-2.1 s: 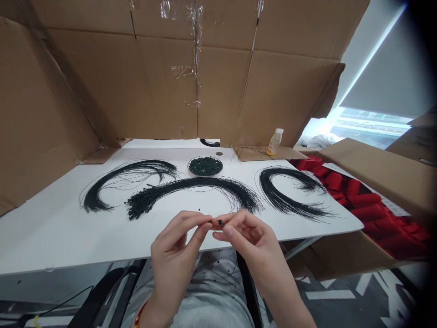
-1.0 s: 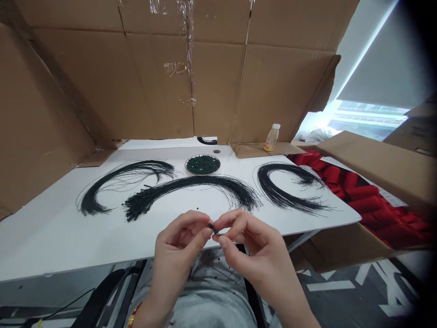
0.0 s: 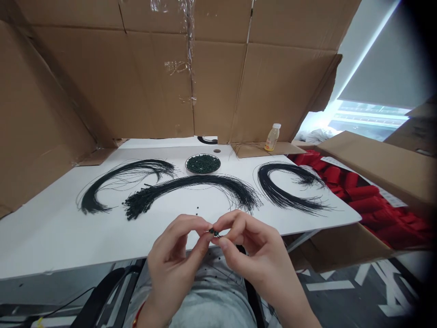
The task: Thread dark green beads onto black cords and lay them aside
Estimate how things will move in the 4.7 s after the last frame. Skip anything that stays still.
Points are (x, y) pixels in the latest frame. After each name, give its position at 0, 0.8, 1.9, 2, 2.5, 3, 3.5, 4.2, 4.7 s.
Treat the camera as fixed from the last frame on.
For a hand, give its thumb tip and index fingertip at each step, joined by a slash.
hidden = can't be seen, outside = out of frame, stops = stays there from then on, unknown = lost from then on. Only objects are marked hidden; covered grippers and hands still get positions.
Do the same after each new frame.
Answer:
left hand: (206, 232)/(209, 230) (213, 232)/(213, 225) (214, 237)/(215, 235) (215, 237)/(216, 235) (215, 234)/(215, 238) (219, 235)/(219, 236) (205, 228)/(204, 218) stops
right hand: (218, 241)/(233, 254) (223, 237)/(232, 247) (220, 246)/(234, 257) (220, 245)/(231, 255) (217, 241)/(223, 250) (213, 242)/(226, 227) (217, 238)/(227, 238) (217, 239)/(227, 240) (218, 244)/(226, 245)

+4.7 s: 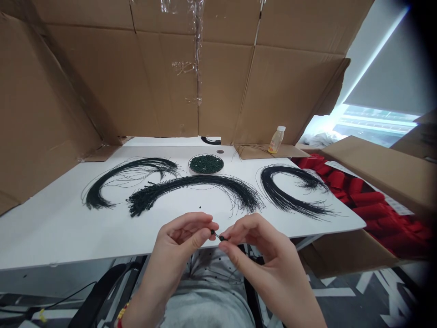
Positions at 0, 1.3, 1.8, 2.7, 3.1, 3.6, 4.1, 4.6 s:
black cord with green beads: (221, 238) (221, 240) (221, 240) (223, 235) (225, 236) (244, 213) stops
left hand: (212, 228)/(209, 219) (217, 229)/(211, 223) (214, 230)/(211, 224) (213, 232)/(215, 241) (212, 231)/(212, 243) (196, 214)/(200, 214) (195, 207)/(200, 210) (198, 207)/(204, 209)
right hand: (223, 243)/(231, 244) (223, 245)/(231, 248) (224, 244)/(231, 247) (225, 236)/(225, 243) (225, 238)/(225, 245) (249, 215)/(254, 229) (250, 215)/(257, 231) (248, 219)/(251, 231)

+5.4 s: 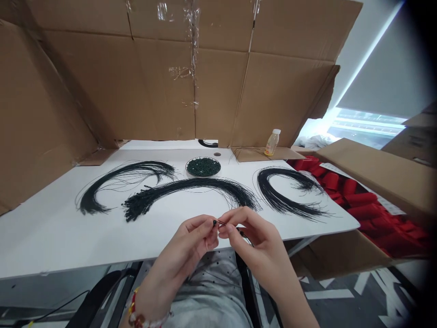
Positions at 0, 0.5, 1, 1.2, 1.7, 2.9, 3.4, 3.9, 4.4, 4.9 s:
dark green bead: (214, 222) (223, 221) (223, 220) (222, 220) (221, 221) (221, 224) hidden hidden hidden hidden
left hand: (218, 219)/(219, 228) (220, 219)/(222, 222) (219, 218)/(222, 225) (216, 219)/(220, 226) (219, 218)/(222, 225) (220, 221)/(222, 226) (219, 224)/(216, 219) (220, 226)/(214, 218) stops
right hand: (225, 227)/(227, 236) (228, 231)/(229, 238) (229, 232)/(230, 243) (228, 233)/(228, 244) (227, 231)/(227, 241) (227, 232)/(228, 240) (231, 231)/(234, 241) (229, 238)/(235, 249) stops

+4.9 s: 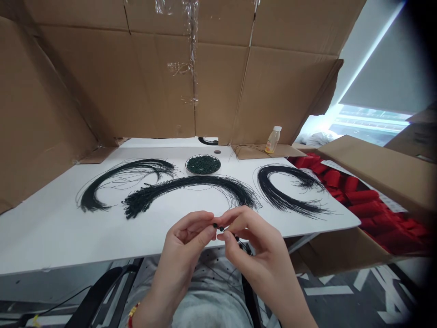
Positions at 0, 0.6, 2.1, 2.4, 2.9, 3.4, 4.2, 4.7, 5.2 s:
black cord with green beads: (223, 229) (220, 225) (211, 219) (217, 218) (215, 230) (214, 237) (211, 236) (183, 203) hidden
left hand: (219, 225)/(210, 217) (217, 225)/(213, 218) (199, 216)/(199, 229) (193, 216)/(203, 221) (204, 236)/(208, 239) (210, 248)/(212, 251) (208, 242)/(208, 243) (117, 202)/(118, 206) (102, 189)/(107, 188)
right hand: (226, 235)/(233, 249) (224, 229)/(222, 240) (219, 218)/(223, 227) (223, 216)/(227, 225) (221, 229)/(226, 235) (218, 235)/(220, 241) (216, 235)/(220, 242) (246, 210)/(246, 217) (220, 181)/(221, 178)

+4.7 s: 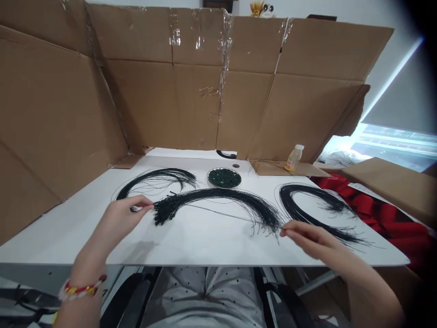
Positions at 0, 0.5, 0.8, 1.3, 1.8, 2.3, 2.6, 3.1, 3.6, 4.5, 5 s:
thin black cord: hidden hidden hidden hidden (110, 245) (152, 249) (206, 240) (201, 219) (202, 218) (206, 222) (205, 221)
left hand: (156, 205)/(155, 208) (139, 191)/(142, 190) (120, 207)/(127, 205) (126, 215)/(135, 213) (130, 210)/(134, 212) (142, 186)/(145, 188) (172, 184)/(172, 184) (239, 250)/(247, 258) (242, 251)/(241, 260) (243, 253)/(243, 264) (243, 254)/(242, 265)
right hand: (280, 227)/(277, 234) (245, 194)/(246, 191) (162, 211)/(164, 210) (131, 214)/(135, 209) (88, 307)/(96, 307) (259, 307)/(264, 309) (260, 274)/(265, 282) (256, 258)/(257, 257) (307, 220)/(304, 222) (307, 218)/(311, 218) (289, 216)/(292, 214)

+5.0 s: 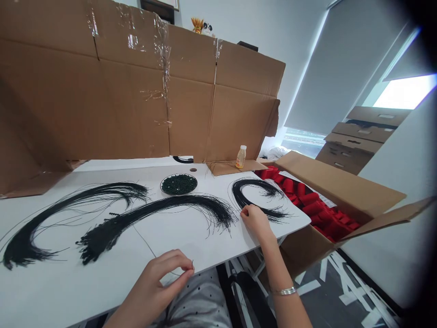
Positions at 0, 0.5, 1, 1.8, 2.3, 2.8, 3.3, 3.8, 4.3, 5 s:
thin black cord: (147, 245) (147, 244) (141, 240) (151, 249) (235, 244) (213, 244) (186, 244) (186, 259) (186, 249) (183, 254)
thin black cord: (242, 210) (256, 200) (211, 224) (182, 256) (247, 241) (220, 242) (189, 244) (188, 260) (188, 247) (186, 256)
left hand: (191, 267)/(191, 280) (188, 265)/(189, 277) (186, 236)/(186, 241) (204, 257)/(205, 245) (187, 251)/(188, 267) (137, 242)/(139, 240) (184, 246)/(188, 243) (182, 254)/(182, 264) (180, 247)/(180, 254) (178, 253)/(178, 257)
right hand: (239, 212)/(241, 209) (253, 195)/(253, 194) (220, 227)/(212, 228) (188, 255)/(184, 260) unknown

